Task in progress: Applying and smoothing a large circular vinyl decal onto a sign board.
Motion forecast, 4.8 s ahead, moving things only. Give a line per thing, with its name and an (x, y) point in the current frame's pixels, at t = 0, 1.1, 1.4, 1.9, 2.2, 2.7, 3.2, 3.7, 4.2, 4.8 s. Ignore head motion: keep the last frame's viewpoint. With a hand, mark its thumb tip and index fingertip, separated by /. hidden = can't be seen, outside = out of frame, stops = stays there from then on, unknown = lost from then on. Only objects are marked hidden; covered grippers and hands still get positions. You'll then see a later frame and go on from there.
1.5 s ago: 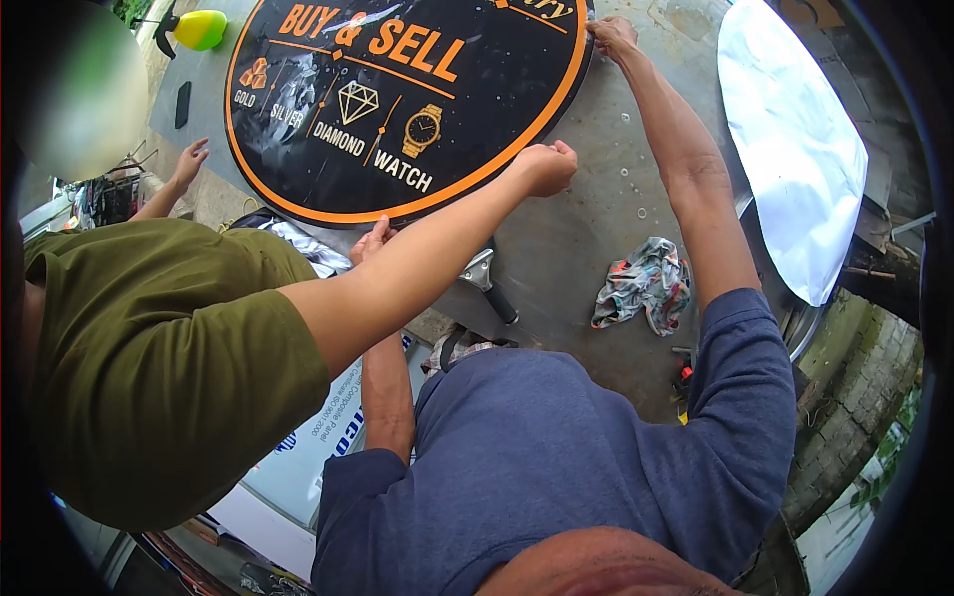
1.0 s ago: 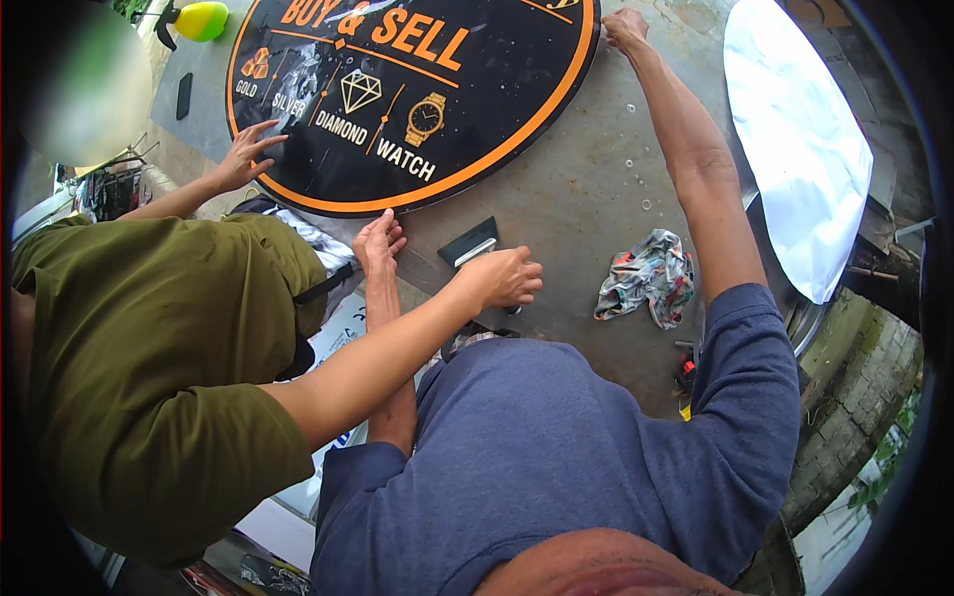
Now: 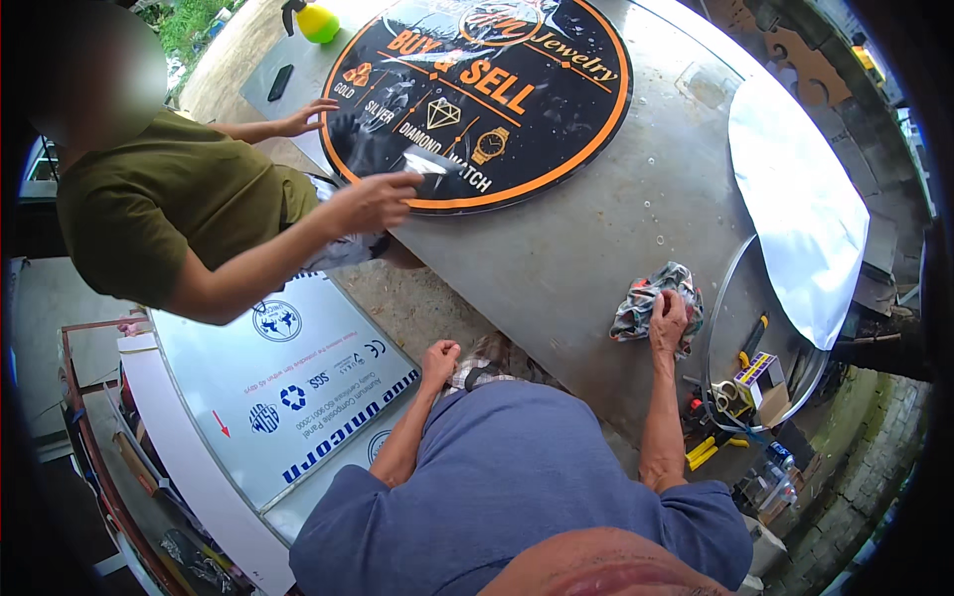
left hand: (456, 346)/(455, 344) (466, 367)/(465, 361) (456, 366)/(457, 362) (462, 296)/(453, 294) (468, 258)/(453, 271) (469, 259)/(444, 271) (455, 287)/(455, 288) (462, 349)/(454, 348) (474, 359)/(470, 362) (477, 366)/(470, 368)
right hand: (662, 295)/(663, 293) (665, 281)/(670, 276) (664, 275)/(666, 274) (662, 272)/(667, 269) stops

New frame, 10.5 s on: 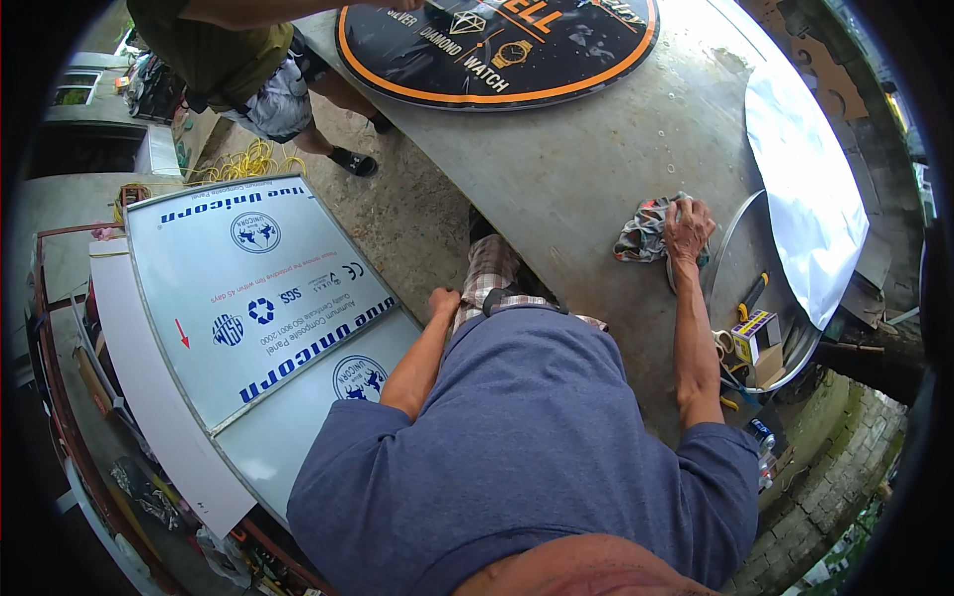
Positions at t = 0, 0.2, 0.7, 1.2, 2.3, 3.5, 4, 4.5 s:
crumpled patterned rag: (656, 231) (656, 231) (614, 241) (552, 236) (599, 221) stops
left hand: (457, 290)/(449, 291) (453, 264)/(444, 260) (569, 222)/(562, 206) (559, 207)/(562, 207) outside (447, 375)/(440, 365) (439, 380)/(438, 376) (438, 379)/(439, 377)
right hand: (673, 207)/(680, 204) (674, 235)/(687, 221) (635, 225)/(633, 213) (567, 232)/(574, 197) (592, 298)/(597, 295) (602, 298)/(608, 292) stops

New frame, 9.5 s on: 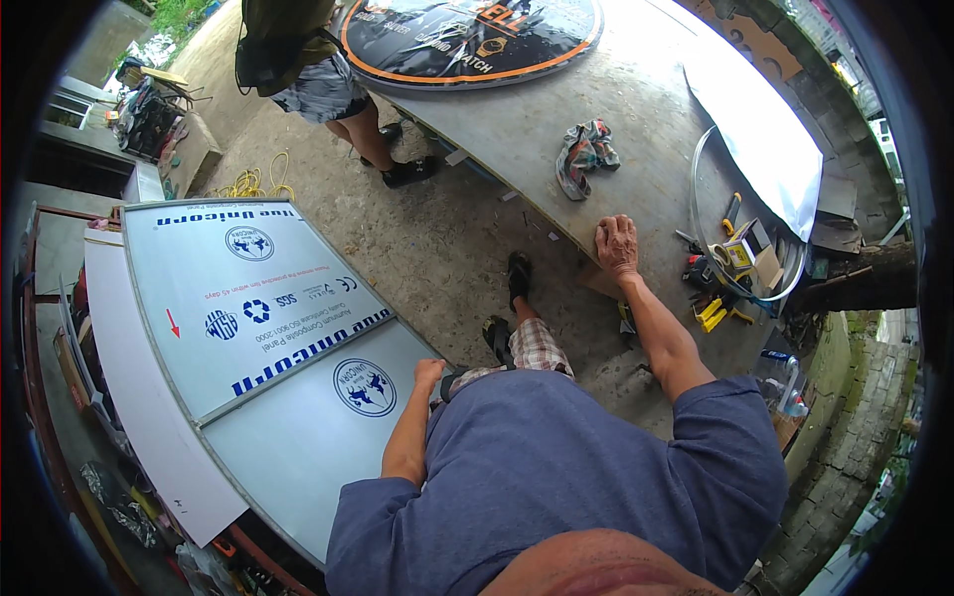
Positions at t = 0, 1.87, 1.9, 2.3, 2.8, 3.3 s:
left hand: (444, 361)/(443, 366) (442, 362)/(441, 365) (443, 361)/(442, 365) (441, 362)/(440, 364) (444, 358)/(441, 360) (452, 322)/(446, 322)

